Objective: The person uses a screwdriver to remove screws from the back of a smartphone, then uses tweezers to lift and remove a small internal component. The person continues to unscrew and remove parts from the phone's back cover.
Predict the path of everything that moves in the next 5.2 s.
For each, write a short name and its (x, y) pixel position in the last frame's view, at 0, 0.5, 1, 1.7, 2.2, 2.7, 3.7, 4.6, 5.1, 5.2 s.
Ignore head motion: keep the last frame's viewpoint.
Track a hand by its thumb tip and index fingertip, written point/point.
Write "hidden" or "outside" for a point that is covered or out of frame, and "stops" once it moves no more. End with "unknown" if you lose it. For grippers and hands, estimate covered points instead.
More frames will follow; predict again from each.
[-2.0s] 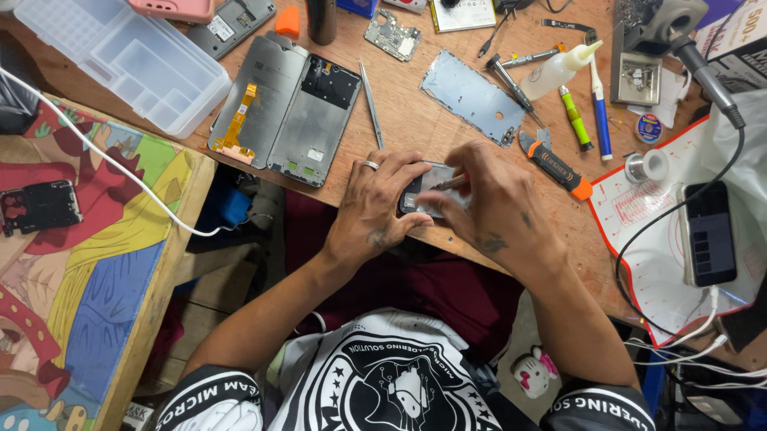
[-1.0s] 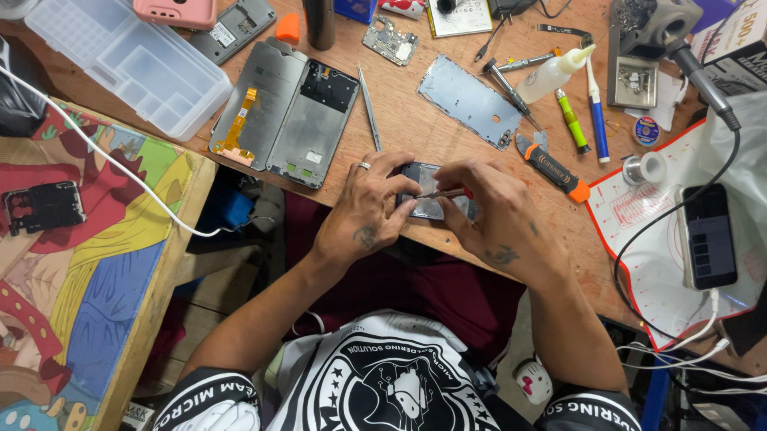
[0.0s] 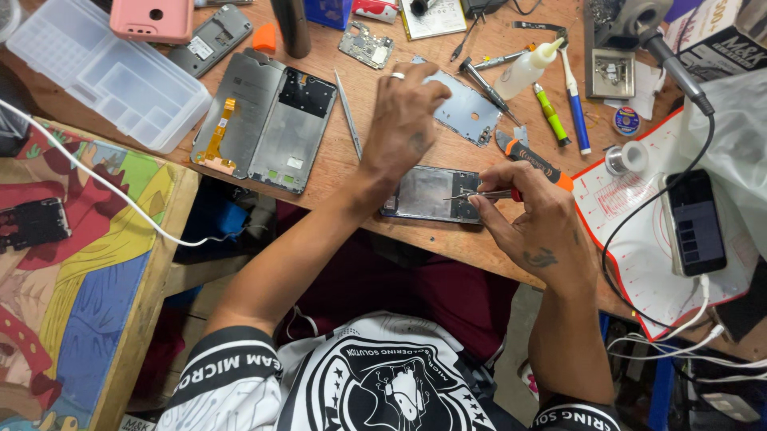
red-handled precision screwdriver: (494, 195) (451, 201) (431, 205) (415, 201) (423, 199) (422, 205) (454, 196) (481, 201) (475, 203) (474, 203)
opened dark smartphone with exposed inner back frame: (434, 195) (431, 192) (421, 187) (415, 190) (417, 185) (426, 181) (430, 189) (439, 192) stops
left hand: (434, 93)/(448, 95) (397, 233)/(403, 173) (392, 222)/(396, 176) (391, 219)/(396, 176) (393, 219)/(398, 179) (393, 220)/(403, 189) (404, 217)/(404, 208) (401, 215)/(396, 209) (399, 210)/(394, 204) (401, 209)/(395, 203)
right hand: (477, 197)/(490, 177) (434, 205)/(444, 183) (412, 208)/(422, 196) (396, 215)/(407, 191) (402, 209)/(418, 190) (413, 214)/(415, 191) (430, 200)/(450, 181) (456, 203)/(479, 183) (451, 204)/(472, 186) (451, 204)/(473, 186)

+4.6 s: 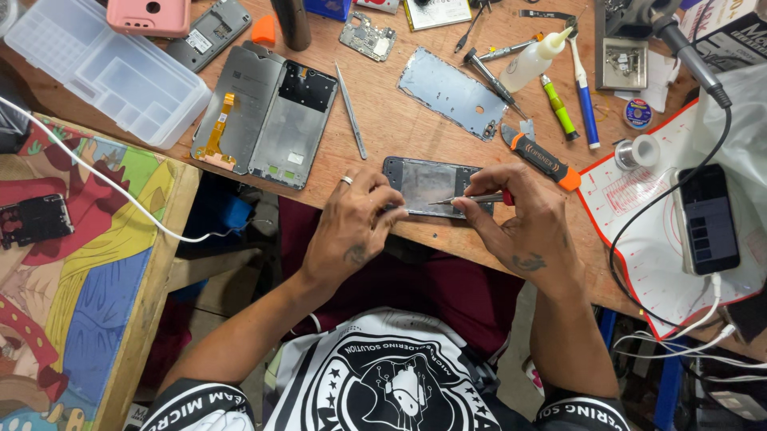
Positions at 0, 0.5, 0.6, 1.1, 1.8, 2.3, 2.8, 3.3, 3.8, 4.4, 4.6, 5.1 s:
red-handled precision screwdriver: (482, 199) (476, 201) (475, 201) (500, 191) (474, 192) (418, 198) (398, 197) (397, 193) (401, 196) (407, 202) (411, 204) (422, 200)
opened dark smartphone with exposed inner back frame: (437, 188) (437, 188) (437, 188) (437, 188) (434, 189) (423, 184) (420, 174) (404, 181) (415, 187) (425, 181) (440, 175) (442, 175)
left hand: (401, 214)/(396, 207) (400, 208)/(394, 203) (401, 207)/(395, 201) (424, 121)/(424, 129) (405, 206)/(401, 155) (394, 216)/(393, 156) (391, 212)/(387, 158) (392, 212)/(387, 160) (398, 217)/(390, 167) (398, 217)/(389, 184) (392, 212)/(392, 194) (388, 211)/(395, 198)
right hand: (456, 202)/(480, 181) (451, 202)/(473, 183) (452, 202)/(474, 183) (479, 191)/(503, 169) (452, 194)/(471, 175) (395, 206)/(405, 182) (381, 207)/(396, 200) (377, 205)/(389, 184) (383, 220)/(393, 183) (392, 219)/(401, 180) (404, 210)/(405, 184) (403, 208)/(410, 184)

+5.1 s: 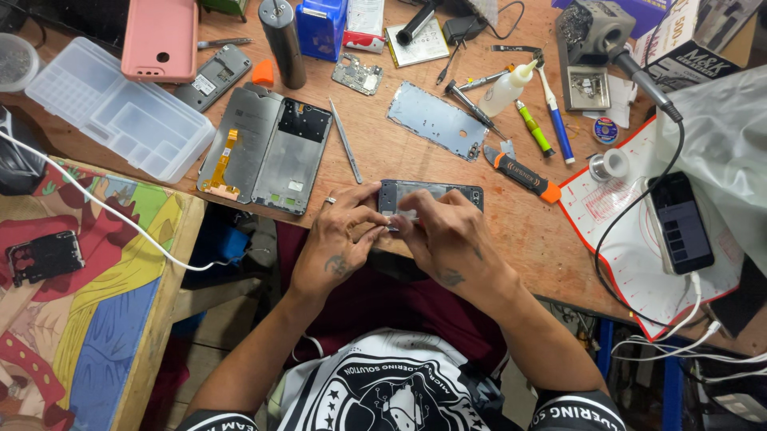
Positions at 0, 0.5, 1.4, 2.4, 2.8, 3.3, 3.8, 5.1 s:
red-handled precision screwdriver: (410, 218) (414, 220) (520, 195) (484, 169) (479, 174) (478, 176) (489, 177) (513, 179)
opened dark smartphone with exposed inner back frame: (429, 195) (429, 195) (435, 209) (436, 206) (436, 206) (436, 208) (439, 208) (445, 211)
left hand: (381, 232)/(387, 219) (382, 233)/(386, 222) (448, 139)/(439, 142) (453, 243)/(438, 183) (452, 246)/(436, 184) (453, 244)/(438, 184) (455, 241)/(439, 185) (467, 192)/(455, 188)
right hand: (393, 227)/(398, 204) (399, 227)/(405, 199) (500, 189)/(520, 177) (468, 165)/(480, 166) (468, 183)/(474, 169) (463, 188)/(482, 161) (476, 182)/(484, 163) (488, 181)/(509, 169)

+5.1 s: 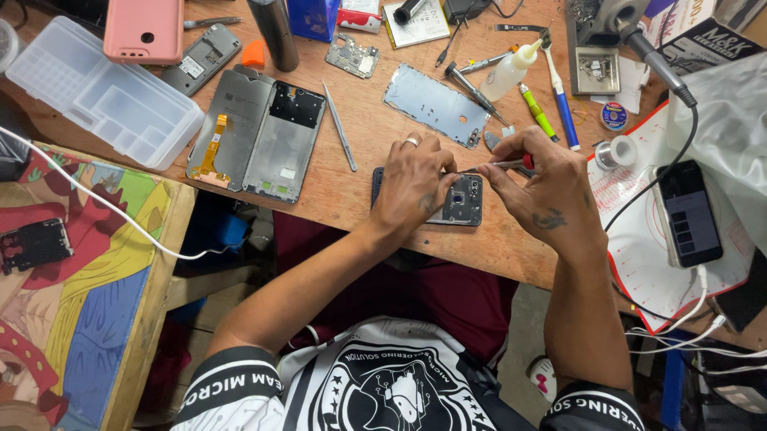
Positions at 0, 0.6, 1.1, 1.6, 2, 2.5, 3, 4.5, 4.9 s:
red-handled precision screwdriver: (506, 165) (519, 171) (495, 184) (487, 177) (472, 175) (484, 173) (477, 178) (516, 175) (533, 179)
left hand: (460, 178)/(448, 174) (446, 133)/(431, 137) (436, 170)/(441, 157) (448, 239)/(442, 170) (448, 238)/(444, 170) (446, 237)/(440, 172) (449, 239)/(443, 171) (437, 156)/(436, 166) (426, 144)/(436, 121)
right hand: (480, 167)/(502, 154) (496, 172)/(519, 159) (471, 189)/(489, 173) (462, 174)/(483, 168) (459, 188)/(471, 164) (456, 177)/(479, 158) (461, 189)/(479, 160) (492, 176)/(506, 166) (510, 176)/(526, 165)

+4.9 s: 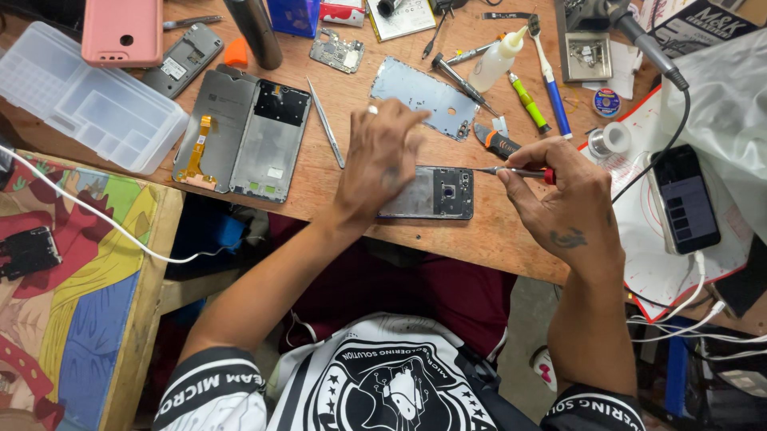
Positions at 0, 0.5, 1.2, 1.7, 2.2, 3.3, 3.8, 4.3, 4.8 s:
red-handled precision screwdriver: (525, 174) (480, 198) (465, 195) (474, 191) (465, 195) (482, 192) (476, 194) stops
left hand: (416, 140)/(426, 116) (430, 228)/(428, 169) (429, 230)/(428, 169) (433, 227)/(428, 169) (432, 224)/(435, 176) stops
right hand: (501, 171)/(517, 160) (461, 201)/(472, 189) (458, 201)/(455, 184) (456, 203)/(475, 176) (453, 206)/(458, 177) (461, 199)/(473, 187) (456, 201)/(466, 190) (459, 206)/(463, 192) (457, 206)/(463, 185)

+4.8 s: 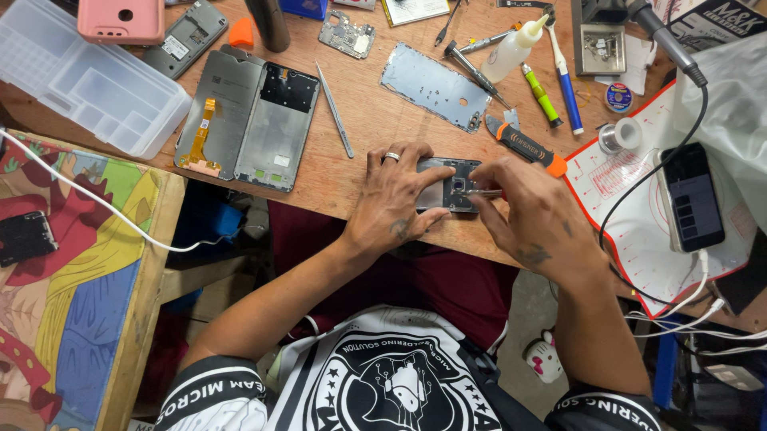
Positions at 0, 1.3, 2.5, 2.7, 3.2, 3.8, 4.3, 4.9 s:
red-handled precision screwdriver: (489, 193) (508, 199) (512, 204) (511, 201) (497, 202) (490, 203) (491, 202) (488, 209)
left hand: (446, 221)/(450, 171) (457, 192)/(439, 195) (429, 83)/(438, 83) (437, 132)/(447, 127) (440, 219)/(456, 179) stops
right hand: (474, 204)/(482, 183) (490, 203)/(501, 193) (495, 207)/(508, 198) (492, 203)/(507, 192) (476, 205)/(492, 196) (469, 205)/(482, 198) (465, 207)/(487, 194) (473, 211)/(483, 199)

